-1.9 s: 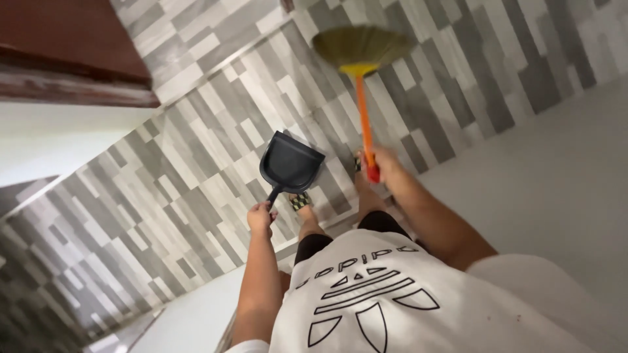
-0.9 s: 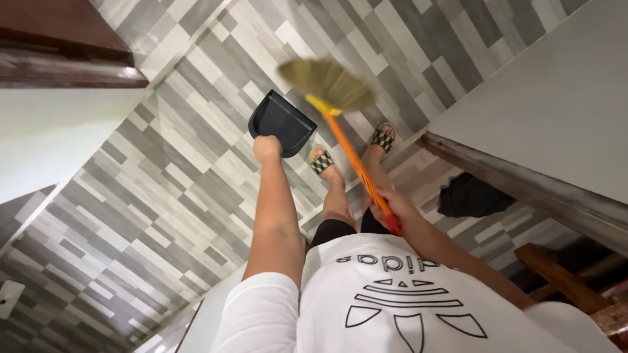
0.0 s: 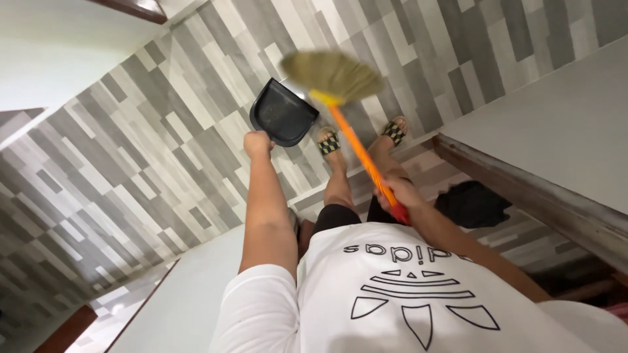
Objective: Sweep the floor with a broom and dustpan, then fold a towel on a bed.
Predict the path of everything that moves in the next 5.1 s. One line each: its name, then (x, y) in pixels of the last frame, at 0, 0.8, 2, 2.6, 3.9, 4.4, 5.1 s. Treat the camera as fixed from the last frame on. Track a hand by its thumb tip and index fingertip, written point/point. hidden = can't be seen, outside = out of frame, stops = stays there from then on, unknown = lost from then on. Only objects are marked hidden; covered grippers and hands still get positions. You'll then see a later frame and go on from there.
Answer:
grass broom with orange handle: (345, 127) (321, 134) (313, 131) (313, 162) (144, 180) (219, 79) (267, 72)
black long-handled dustpan: (283, 115) (266, 133) (384, 99) (421, 106) (281, 116) (247, 133) (251, 115)
left hand: (262, 134)/(265, 136) (247, 158)/(248, 160) (361, 181)/(363, 178) (389, 179)/(391, 174) (256, 191)/(259, 188) (222, 184)/(226, 181) (212, 161)/(216, 158)
right hand: (386, 180)/(379, 180) (372, 175)/(363, 174) (368, 151)/(360, 140) (395, 175)/(378, 158) (186, 179)/(185, 176) (263, 108)/(263, 103) (289, 148)/(299, 129)

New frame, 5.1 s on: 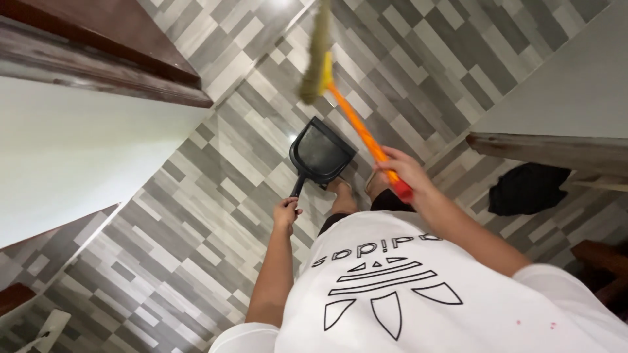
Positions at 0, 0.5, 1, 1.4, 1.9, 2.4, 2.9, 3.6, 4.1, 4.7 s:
grass broom with orange handle: (346, 108) (406, 115) (441, 65) (440, 111) (515, 107) (443, 128) (465, 72) (372, 138) stops
black long-handled dustpan: (320, 153) (334, 153) (359, 134) (366, 132) (362, 133) (357, 132) (342, 137) (312, 149) (292, 172) (289, 178)
left hand: (296, 202)/(297, 198) (305, 197)/(307, 193) (326, 173)/(327, 170) (332, 167)/(333, 165) (331, 162)/(331, 160) (331, 160)/(331, 157) (314, 160)/(314, 162) (296, 170)/(298, 173) (276, 191)/(276, 192) (269, 197)/(268, 201)
right hand: (382, 164)/(380, 147) (418, 148)/(411, 145) (456, 113)/(446, 111) (442, 160)/(433, 161) (510, 169)/(500, 161) (471, 174)/(462, 177) (473, 120)/(462, 116) (450, 204)/(433, 198) (392, 185)/(387, 187) (423, 211)/(411, 200)

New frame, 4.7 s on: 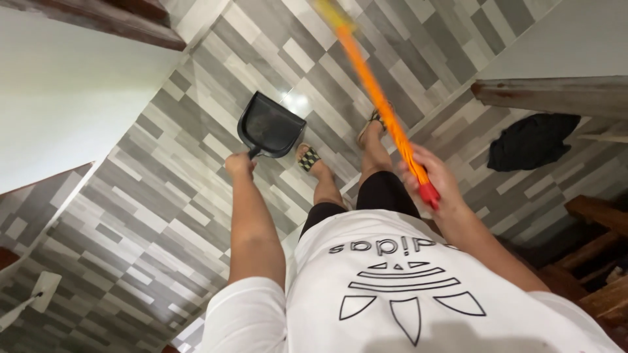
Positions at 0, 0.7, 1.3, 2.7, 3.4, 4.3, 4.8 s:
grass broom with orange handle: (363, 74) (326, 109) (217, 172) (318, 13) outside outside outside
black long-handled dustpan: (270, 126) (245, 155) (234, 159) (373, 62) outside outside outside
left hand: (247, 149)/(247, 152) (228, 178)/(229, 181) (226, 192)/(229, 191) (354, 136)/(355, 130) (230, 71)/(238, 63) outside outside
right hand: (418, 156)/(405, 145) (366, 157)/(360, 162) (318, 211)/(313, 191) (406, 52)/(389, 31) outside outside outside

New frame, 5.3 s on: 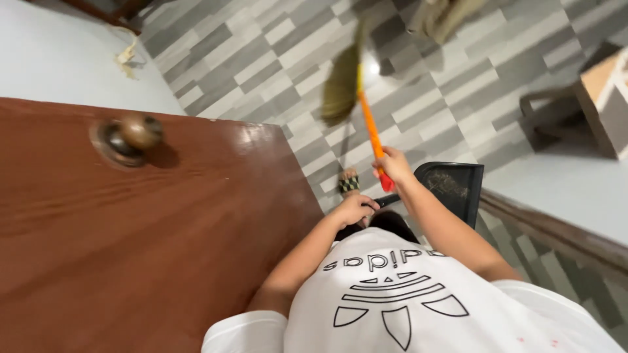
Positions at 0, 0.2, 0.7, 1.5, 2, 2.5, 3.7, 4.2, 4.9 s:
grass broom with orange handle: (366, 111) (328, 80) (224, 92) outside outside outside outside (358, 61) (429, 9)
black long-handled dustpan: (447, 192) (444, 161) (406, 89) (348, 25) (296, 32) (300, 43) (312, 97) (307, 105) (341, 133)
left hand: (372, 212)/(378, 209) (359, 181)/(365, 177) (314, 104)/(317, 91) outside outside outside outside/(242, 3) (245, 8)/(252, 15) (312, 29)/(316, 37)
right hand: (374, 162)/(374, 149) (359, 148)/(357, 129) (261, 99)/(254, 97) outside outside outside outside (327, 87)/(326, 88) (369, 43)/(379, 45)

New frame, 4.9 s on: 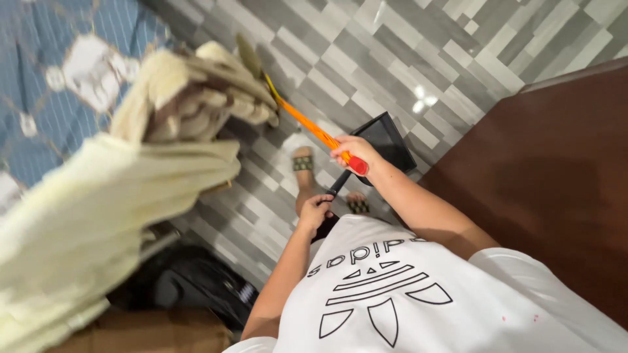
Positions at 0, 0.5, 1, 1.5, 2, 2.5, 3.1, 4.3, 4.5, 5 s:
grass broom with orange handle: (294, 113) (412, 53) (404, 158) (328, 326) (305, 352) outside (422, 328) (590, 227) (560, 200) (507, 223)
black long-handled dustpan: (381, 147) (347, 140) (342, 121) (340, 148) stops
brown wooden door with round knob: (545, 176) (545, 176) (545, 176) (545, 176) (545, 176) (545, 176) (537, 176) (440, 65) stops
left hand: (329, 203)/(333, 197) (305, 162)/(308, 158) (316, 129)/(314, 112) (305, 237)/(322, 232) (280, 278)/(293, 274) (371, 295)/(395, 287) (421, 278)/(452, 284) (398, 256)/(406, 237) (416, 266)/(420, 246) (421, 247)/(423, 229)
right hand: (335, 151)/(330, 143) (376, 123)/(390, 107) (347, 226)/(368, 213) (253, 335)/(280, 335) (279, 325)/(283, 327) outside outside (522, 269)/(556, 259) (518, 229)/(528, 217) (501, 277)/(496, 265)

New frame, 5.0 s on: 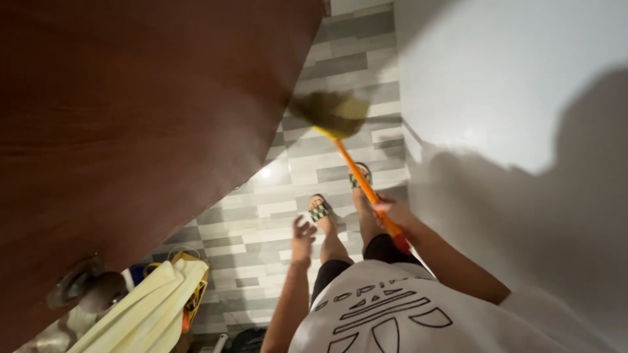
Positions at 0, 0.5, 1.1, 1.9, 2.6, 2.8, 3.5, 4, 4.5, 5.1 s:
grass broom with orange handle: (345, 155) (387, 74) (394, 58) (367, 108) (377, 231) (332, 264) (344, 344) outside outside outside
brown wooden door with round knob: (132, 127) (132, 127) (132, 127) (132, 127) (142, 159) (160, 183) (367, 207) stops
left hand: (312, 231)/(304, 215) (277, 220)/(270, 215) (284, 216)/(276, 211) (216, 230)/(187, 238) (227, 235)/(205, 222) (253, 259)/(234, 240) (285, 338)/(282, 310) (285, 345)/(292, 336) (252, 325)/(261, 319) (310, 336)/(318, 331)
right hand: (377, 205)/(371, 195) (392, 125)/(391, 119) (406, 115)/(403, 111) (377, 156)/(375, 156) (366, 277)/(371, 262) (328, 307)/(326, 299) outside outside outside outside

